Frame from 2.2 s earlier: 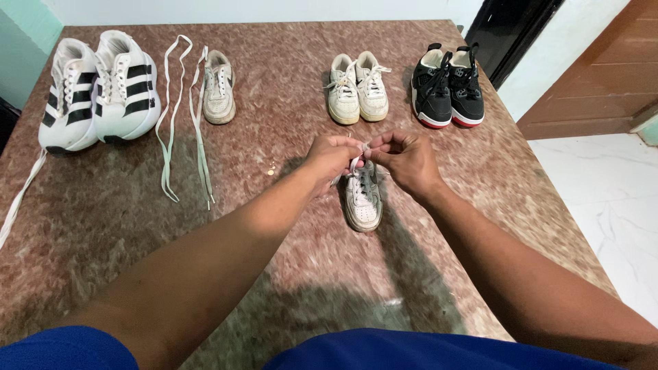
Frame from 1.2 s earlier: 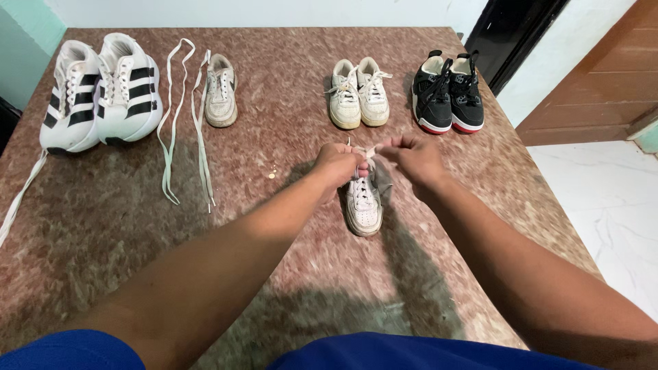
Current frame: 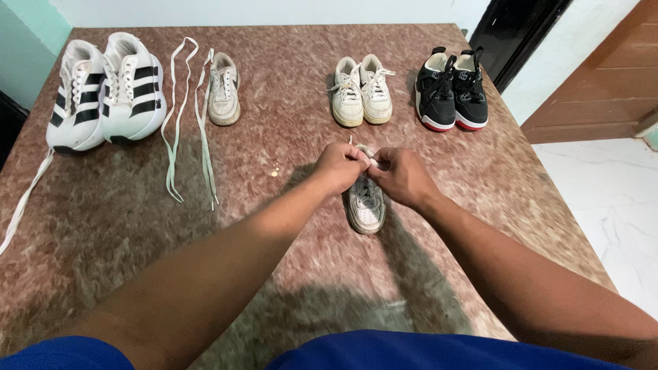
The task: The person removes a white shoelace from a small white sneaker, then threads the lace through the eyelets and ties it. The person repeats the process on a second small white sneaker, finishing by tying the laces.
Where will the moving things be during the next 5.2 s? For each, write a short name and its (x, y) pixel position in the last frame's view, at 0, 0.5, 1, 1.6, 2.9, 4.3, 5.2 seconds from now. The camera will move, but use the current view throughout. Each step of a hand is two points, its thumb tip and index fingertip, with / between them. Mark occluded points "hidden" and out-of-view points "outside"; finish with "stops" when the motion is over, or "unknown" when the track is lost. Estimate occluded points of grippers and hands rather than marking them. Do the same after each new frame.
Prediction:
small white sneaker: (366, 199) (366, 199) (366, 199) (366, 199) (366, 199) (320, 156) (269, 83)
white shoelace: (369, 166) (370, 167) (367, 172) (367, 172) (368, 176) (321, 142) (280, 82)
left hand: (368, 163)/(367, 165) (363, 162)/(361, 162) (332, 177)/(335, 179) (334, 177)/(338, 179) (323, 179)/(325, 161) (309, 147)/(301, 142) (259, 73)/(258, 72)
right hand: (370, 169)/(377, 168) (378, 163)/(374, 168) (410, 166)/(402, 170) (422, 156)/(424, 166) (428, 171)/(429, 177) (332, 140)/(330, 145) (272, 64)/(274, 74)

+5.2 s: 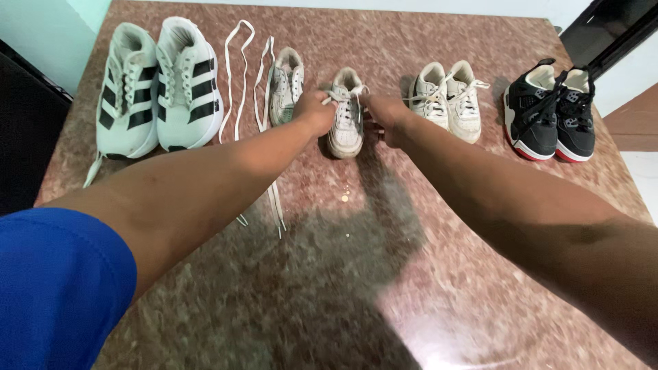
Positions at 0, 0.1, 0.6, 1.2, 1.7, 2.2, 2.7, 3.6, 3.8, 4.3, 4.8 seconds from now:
small white sneaker: (347, 115) (345, 107) (341, 99) (342, 105) stops
small white sneaker: (286, 86) (286, 86) (286, 86) (285, 88) (286, 92) (312, 138) (379, 221) (410, 274) (414, 279) stops
white shoelace: (345, 100) (345, 92) (340, 85) (319, 84) (341, 95) stops
white shoelace: (261, 121) (261, 121) (261, 121) (261, 121) (261, 121) (261, 121) (261, 121) (261, 121) (261, 121) (270, 151) (340, 193)
left hand: (337, 103)/(334, 100) (335, 95)/(332, 92) (331, 89)/(330, 84) (267, 80)/(261, 72) (272, 98)/(269, 89) (301, 152)/(293, 138) (375, 235)/(360, 214) (395, 274)/(379, 258) (330, 250)/(296, 242) (306, 251)/(278, 249) (378, 224)/(380, 224)
right hand: (358, 97)/(358, 108) (357, 88)/(357, 101) (354, 83)/(353, 88) (320, 72)/(317, 72) (286, 103)/(287, 103) (322, 163)/(318, 151) (405, 267)/(394, 248) (430, 301)/(421, 281) (451, 287)/(446, 273) (464, 279)/(462, 281) (374, 262)/(370, 235)

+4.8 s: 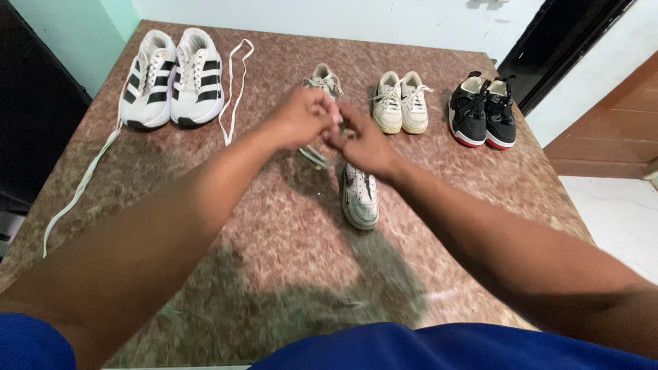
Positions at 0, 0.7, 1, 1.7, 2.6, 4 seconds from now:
white shoelace: (317, 152) (372, 107) (427, 152) (500, 218) (424, 216) (460, 215)
left hand: (333, 119)/(334, 119) (294, 123)/(293, 122) (338, 147)/(340, 145) (392, 187)/(392, 181) (385, 214)/(391, 208) (378, 210)/(368, 198)
right hand: (328, 136)/(327, 123) (451, 90)/(442, 95) (507, 148)/(506, 157) (416, 189)/(407, 182) (423, 199)/(419, 201) (389, 200)/(390, 204)

